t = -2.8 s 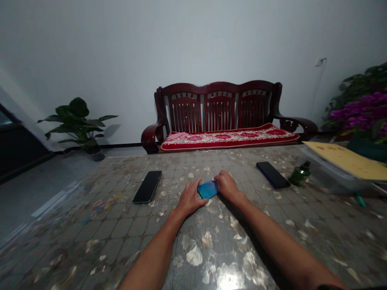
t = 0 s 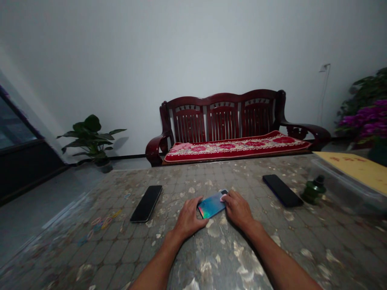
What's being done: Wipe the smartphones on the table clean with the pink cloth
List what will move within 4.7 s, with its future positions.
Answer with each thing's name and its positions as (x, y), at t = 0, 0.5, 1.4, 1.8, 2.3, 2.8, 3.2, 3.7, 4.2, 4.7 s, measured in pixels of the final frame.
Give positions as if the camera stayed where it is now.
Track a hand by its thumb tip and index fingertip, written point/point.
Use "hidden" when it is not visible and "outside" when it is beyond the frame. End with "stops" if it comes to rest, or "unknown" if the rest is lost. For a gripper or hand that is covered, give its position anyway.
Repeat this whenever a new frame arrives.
blue iridescent smartphone: (213, 205) (214, 203) (215, 200) (214, 200) (215, 202) (214, 199) (218, 199) (219, 202) (216, 200) (212, 203)
small pink cloth: (223, 197) (227, 193) (228, 187) (225, 192) (226, 194) (232, 187) (232, 186) (233, 185) (232, 185) (229, 187)
left hand: (204, 219)/(204, 198) (205, 218)/(208, 203) (202, 207)/(206, 201) (207, 214)/(208, 204) (208, 217)/(208, 205) (210, 215)/(204, 209) (219, 219)/(214, 214) (204, 199)/(223, 190) (200, 207)/(207, 191) (196, 217)/(202, 197)
right hand: (227, 201)/(222, 201) (230, 196)/(224, 195) (230, 193)/(224, 190) (229, 197)/(221, 195) (229, 197)/(223, 197) (232, 189)/(229, 186) (232, 188)/(229, 186) (233, 186)/(230, 184) (232, 187)/(229, 185) (230, 189)/(227, 188)

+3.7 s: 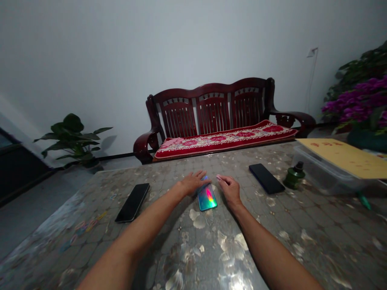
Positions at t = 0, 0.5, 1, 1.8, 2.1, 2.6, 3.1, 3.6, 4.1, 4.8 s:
blue iridescent smartphone: (206, 195) (203, 193) (199, 197) (199, 198) (199, 197) (198, 196) (197, 196) (196, 196) (199, 193) (197, 190)
small pink cloth: (219, 177) (218, 177) (215, 180) (212, 192) (213, 192) (209, 192) (199, 195) (201, 194) (212, 183) (209, 179)
left hand: (191, 193)/(210, 183) (188, 201)/(195, 185) (183, 212)/(190, 192) (185, 211)/(189, 195) (186, 211)/(190, 195) (188, 211)/(189, 194) (188, 212)/(189, 195) (188, 211)/(190, 196) (189, 204)/(192, 197) (186, 195)/(191, 194)
right hand: (219, 179)/(216, 177) (217, 179)/(216, 178) (215, 182)/(214, 180) (211, 193)/(209, 194) (215, 194)/(212, 195) (210, 195)/(208, 197) (201, 198)/(198, 199) (204, 199)/(200, 199) (214, 187)/(210, 185) (210, 183)/(205, 179)

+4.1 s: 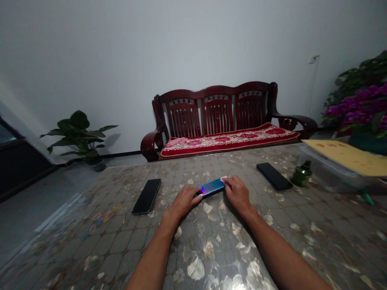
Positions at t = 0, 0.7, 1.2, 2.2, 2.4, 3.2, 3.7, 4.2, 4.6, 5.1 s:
small pink cloth: (223, 179) (221, 175) (223, 174) (227, 180) (227, 181) (223, 178) (219, 165) (210, 179) (207, 169) (206, 176)
left hand: (202, 198)/(204, 192) (199, 189)/(202, 189) (199, 188)/(202, 189) (199, 190)/(201, 192) (200, 191)/(202, 192) (207, 196)/(206, 180) (208, 184)/(218, 186) (198, 183)/(216, 185) (197, 184)/(218, 188) (198, 185)/(216, 184)
right hand: (226, 183)/(221, 181) (222, 178)/(217, 175) (224, 178)/(218, 175) (223, 173)/(221, 174) (224, 177)/(221, 175) (220, 174)/(217, 173) (221, 166)/(216, 163) (217, 180)/(208, 179) (213, 172)/(205, 170) (211, 179)/(204, 177)

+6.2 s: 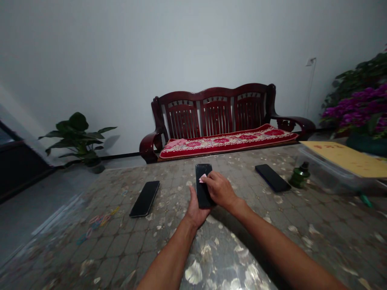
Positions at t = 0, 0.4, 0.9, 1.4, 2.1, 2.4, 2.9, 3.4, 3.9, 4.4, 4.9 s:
blue iridescent smartphone: (205, 187) (202, 182) (198, 185) (198, 186) (213, 195) (217, 198) stops
small pink cloth: (203, 178) (200, 196) (202, 195) (202, 194) (229, 181) (226, 183) (225, 183) (225, 184) (221, 186) (215, 186) (211, 181)
left hand: (192, 185)/(208, 182) (190, 184)/(210, 182) (187, 184)/(205, 178) (187, 184)/(202, 177) (212, 190)/(215, 194) (217, 192)/(217, 196) (226, 207)/(219, 192) (216, 214)/(215, 195) (214, 215)/(219, 207) (218, 214)/(221, 214) (218, 215)/(221, 215)
right hand: (207, 184)/(200, 182) (205, 199)/(199, 197) (209, 199)/(201, 196) (208, 199)/(199, 196) (228, 182)/(225, 180) (225, 182)/(222, 181) (223, 182)/(220, 181) (222, 182)/(219, 181) (221, 187)/(217, 186) (219, 186)/(215, 189) (214, 183)/(210, 184)

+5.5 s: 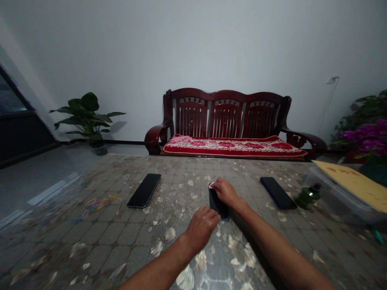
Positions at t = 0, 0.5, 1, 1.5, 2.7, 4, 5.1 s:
blue iridescent smartphone: (218, 201) (218, 201) (218, 201) (217, 200) (220, 201) (215, 190) (213, 192)
small pink cloth: (212, 185) (213, 191) (216, 195) (218, 198) (233, 189) (217, 192) (223, 179)
left hand: (217, 221)/(219, 222) (216, 220)/(219, 221) (216, 220)/(219, 220) (216, 219)/(219, 220) (223, 222)/(219, 205) (206, 201)/(209, 194) (205, 201)/(207, 196)
right hand: (214, 187)/(210, 188) (217, 193)/(211, 195) (219, 196)/(213, 199) (223, 201)/(216, 203) (232, 190)/(228, 189) (219, 198)/(213, 194) (223, 185)/(218, 182)

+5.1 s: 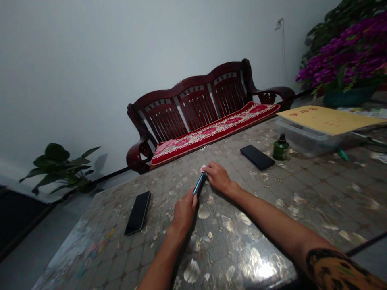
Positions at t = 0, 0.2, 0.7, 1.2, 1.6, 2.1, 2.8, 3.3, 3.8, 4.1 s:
blue iridescent smartphone: (200, 184) (199, 182) (200, 182) (193, 190) (185, 202) (185, 201) (183, 199) (187, 195) (189, 199) (185, 197)
small pink cloth: (203, 168) (198, 177) (208, 167) (197, 171) (180, 191) (179, 194) (186, 176) (183, 175) (182, 193) (181, 195)
left hand: (194, 195)/(196, 190) (194, 195)/(196, 190) (192, 197)/(195, 191) (191, 203)/(193, 193) (192, 204)/(191, 198) (192, 203)/(190, 197) (192, 201)/(192, 196) (180, 186)/(194, 183) (171, 188)/(196, 184) (170, 188)/(191, 184)
right hand: (205, 174)/(200, 173) (202, 182)/(196, 181) (208, 169)/(204, 167) (202, 175)/(193, 175) (189, 194)/(177, 193) (189, 199)/(175, 197) (193, 180)/(182, 180) (191, 178)/(180, 178) (189, 194)/(182, 197) (186, 195)/(181, 199)

